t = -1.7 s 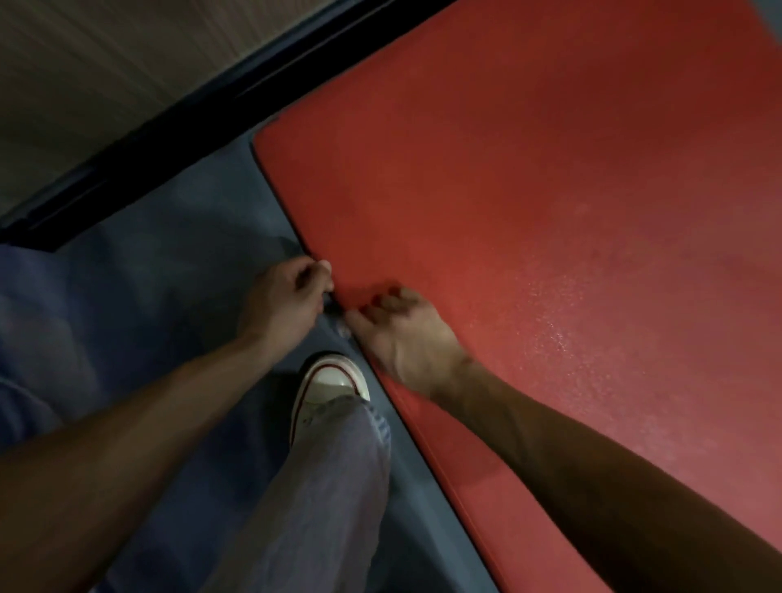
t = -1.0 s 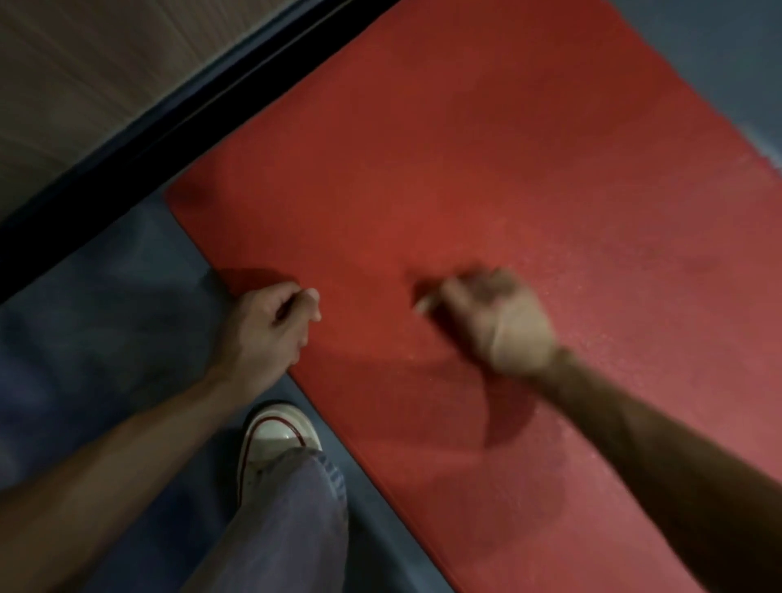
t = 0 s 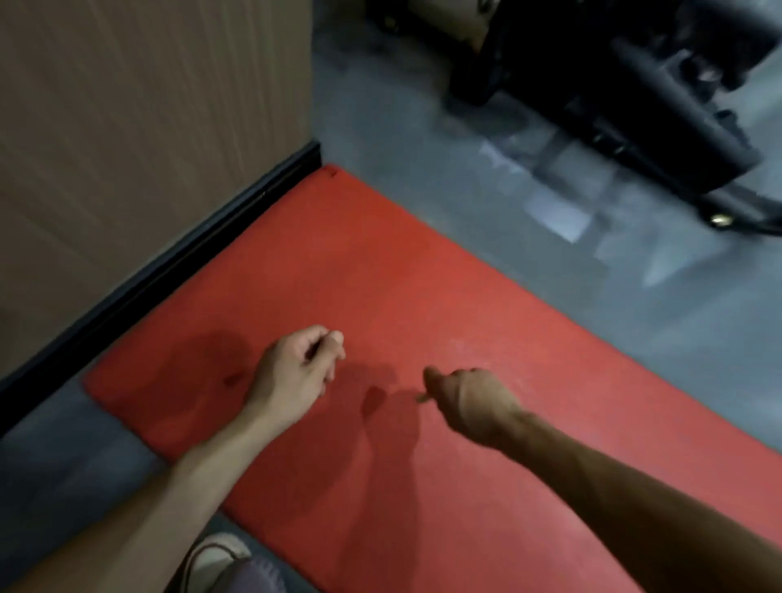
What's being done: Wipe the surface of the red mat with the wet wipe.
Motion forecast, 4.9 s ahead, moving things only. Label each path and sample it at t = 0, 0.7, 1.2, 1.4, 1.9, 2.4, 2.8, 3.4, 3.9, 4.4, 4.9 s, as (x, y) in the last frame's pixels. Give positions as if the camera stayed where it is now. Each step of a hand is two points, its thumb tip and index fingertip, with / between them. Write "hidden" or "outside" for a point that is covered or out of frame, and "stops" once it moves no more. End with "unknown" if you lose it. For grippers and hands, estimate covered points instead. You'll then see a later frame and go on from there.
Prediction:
white wet wipe: (424, 397) outside hidden hidden outside hidden hidden outside outside hidden outside

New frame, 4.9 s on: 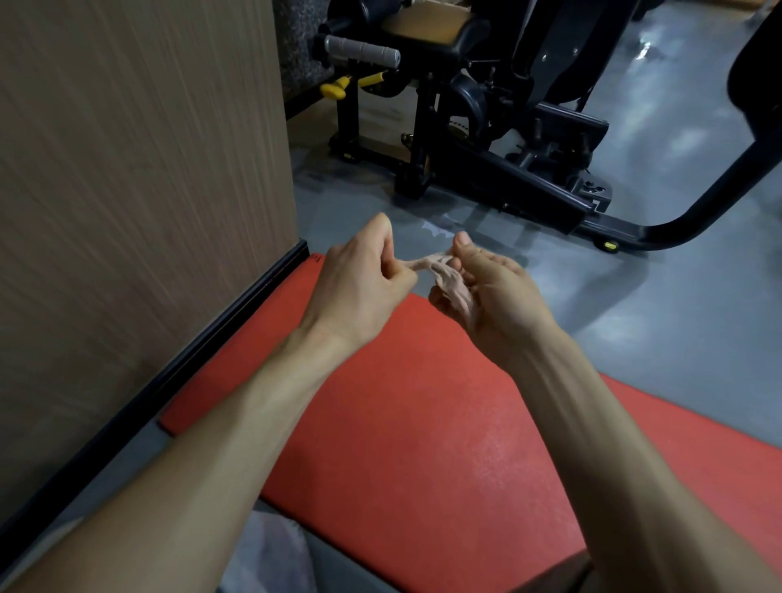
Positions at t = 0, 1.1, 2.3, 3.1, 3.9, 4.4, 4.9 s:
white wet wipe: (447, 280) (416, 261) (423, 276) (397, 245) (181, 329) (200, 365) (268, 389)
left hand: (396, 262)/(380, 263) (409, 247)/(408, 260) (409, 265)/(402, 264) (361, 219)/(352, 241) (141, 288)/(150, 298) (165, 320)/(170, 340) (224, 375)/(221, 388)
right hand: (453, 238)/(446, 268) (422, 264)/(407, 279) (446, 239)/(433, 257) (448, 217)/(430, 216) (244, 322)/(250, 338) (247, 362)/(262, 362) (326, 360)/(321, 365)

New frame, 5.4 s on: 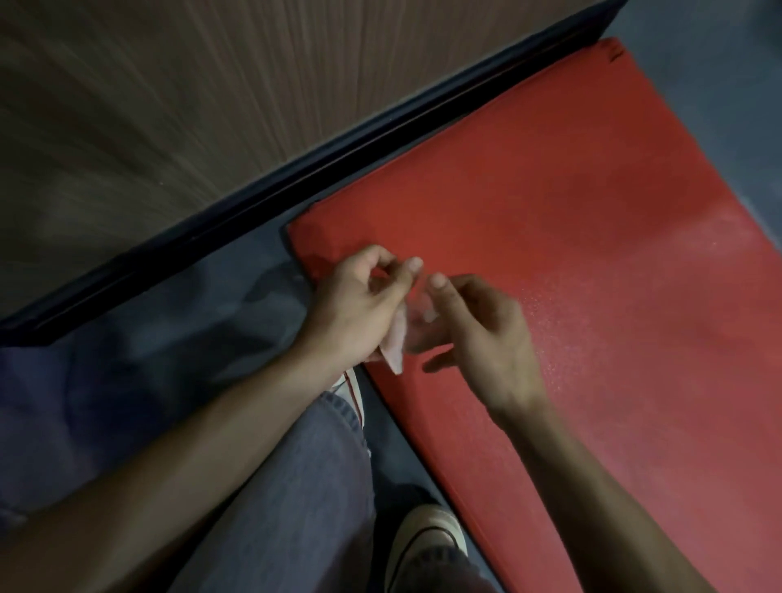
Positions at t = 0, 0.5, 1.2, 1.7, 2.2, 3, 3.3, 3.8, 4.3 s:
white wet wipe: (403, 330) (426, 323) (446, 321) (500, 313) (470, 291) (535, 219) (453, 272) (462, 260) (445, 261)
left hand: (417, 259)/(405, 285) (371, 254)/(394, 288) (442, 309)/(447, 300) (405, 268)/(419, 295) (351, 279)/(375, 305) (349, 285)/(369, 308) (337, 284)/(356, 301) (336, 282)/(352, 294) (329, 278)/(343, 291)
right hand: (435, 278)/(427, 304) (453, 301)/(449, 313) (456, 292)/(454, 309) (505, 297)/(504, 309) (483, 313)/(467, 298) (550, 229)/(534, 222) (460, 285)/(452, 270) (473, 276)/(459, 261) (449, 280)/(439, 266)

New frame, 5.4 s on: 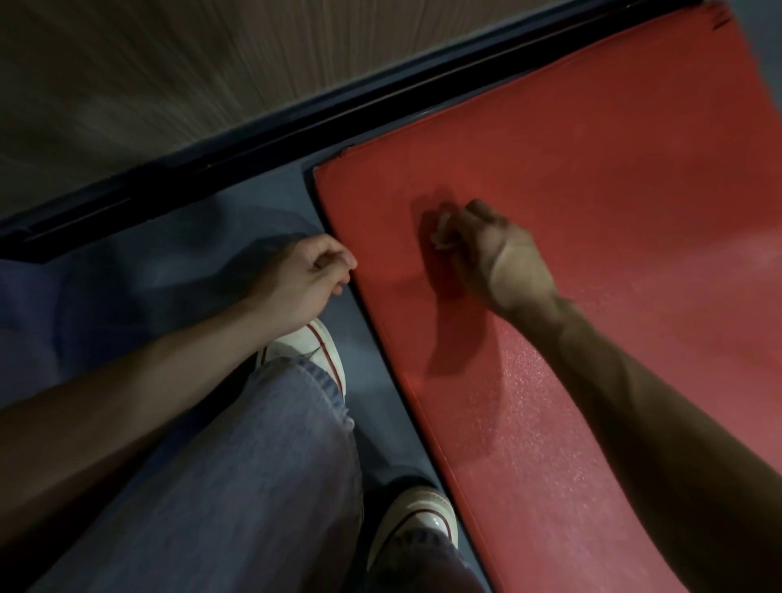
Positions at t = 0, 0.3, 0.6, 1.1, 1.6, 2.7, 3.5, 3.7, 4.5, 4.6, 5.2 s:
white wet wipe: (442, 232) (408, 324) (398, 321) (384, 319) (370, 321) (349, 311) (334, 312) (342, 274) (388, 242) (458, 194) (491, 180)
left hand: (343, 258)/(355, 265) (339, 267)/(351, 272) (342, 265)/(353, 271) (296, 262)/(309, 266) (305, 260)/(315, 265) (283, 257)/(293, 258) (278, 260)/(287, 261) (286, 249)/(295, 253) (304, 265)/(316, 270) (301, 264)/(313, 269) (333, 266)/(344, 274)
right hand: (454, 239)/(445, 228) (410, 334)/(396, 311) (403, 335)/(391, 313) (391, 329)/(377, 316) (376, 339)/(372, 332) (360, 306)/(339, 291) (340, 300)/(331, 299) (348, 265)/(348, 261) (391, 252)/(394, 245) (461, 194)/(480, 191) (489, 182)/(510, 176)

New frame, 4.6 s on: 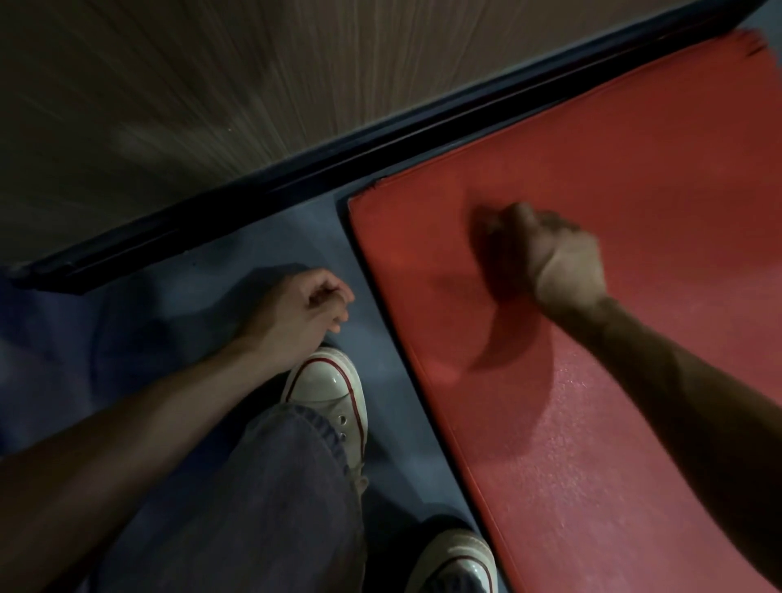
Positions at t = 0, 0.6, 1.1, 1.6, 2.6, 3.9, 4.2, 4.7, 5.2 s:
white wet wipe: (494, 225) (526, 210) (520, 224) (585, 177) (686, 151) (770, 157) outside outside outside
left hand: (336, 296)/(348, 301) (368, 298)/(380, 306) (409, 267)/(420, 278) (457, 250)/(469, 257) (532, 226)/(541, 189) (534, 225)/(543, 190) (535, 227)/(542, 190) (564, 219)/(562, 185) (605, 213)/(619, 179)
right hand: (497, 225)/(516, 221) (525, 213)/(545, 206) (524, 225)/(531, 229) (591, 171)/(601, 187) (683, 161)/(687, 168) (774, 160)/(771, 174) outside outside outside

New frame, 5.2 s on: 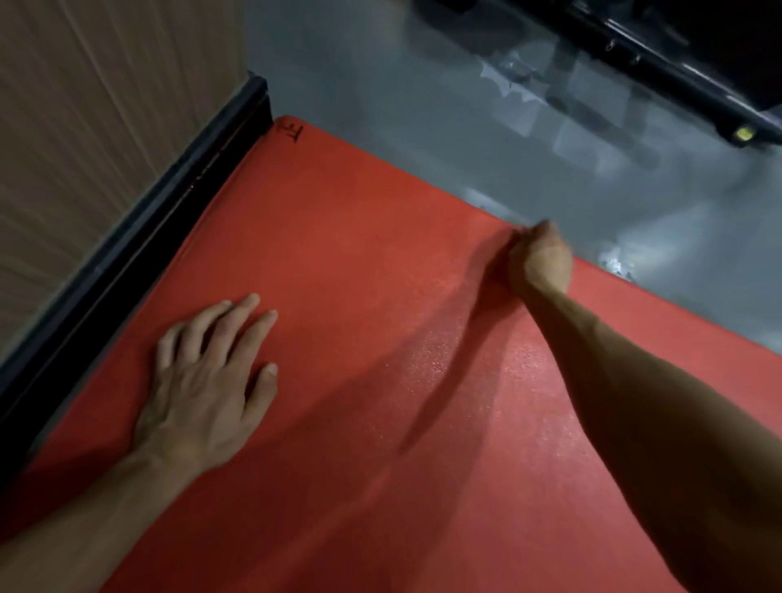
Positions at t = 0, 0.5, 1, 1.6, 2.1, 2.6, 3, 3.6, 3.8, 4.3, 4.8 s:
white wet wipe: (523, 232) (465, 187) (403, 159) (312, 164) (397, 162) (315, 233) (316, 209) (353, 143) (301, 180) (346, 148) (288, 103)
right hand: (521, 234)/(526, 242) (460, 196)/(470, 192) (402, 166)/(410, 163) (316, 164)/(331, 169) (399, 163)/(413, 164) (318, 242)/(323, 239) (318, 218)/(331, 216) (348, 141)/(369, 147) (301, 187)/(313, 183) (343, 142)/(353, 153) (282, 100)/(295, 114)

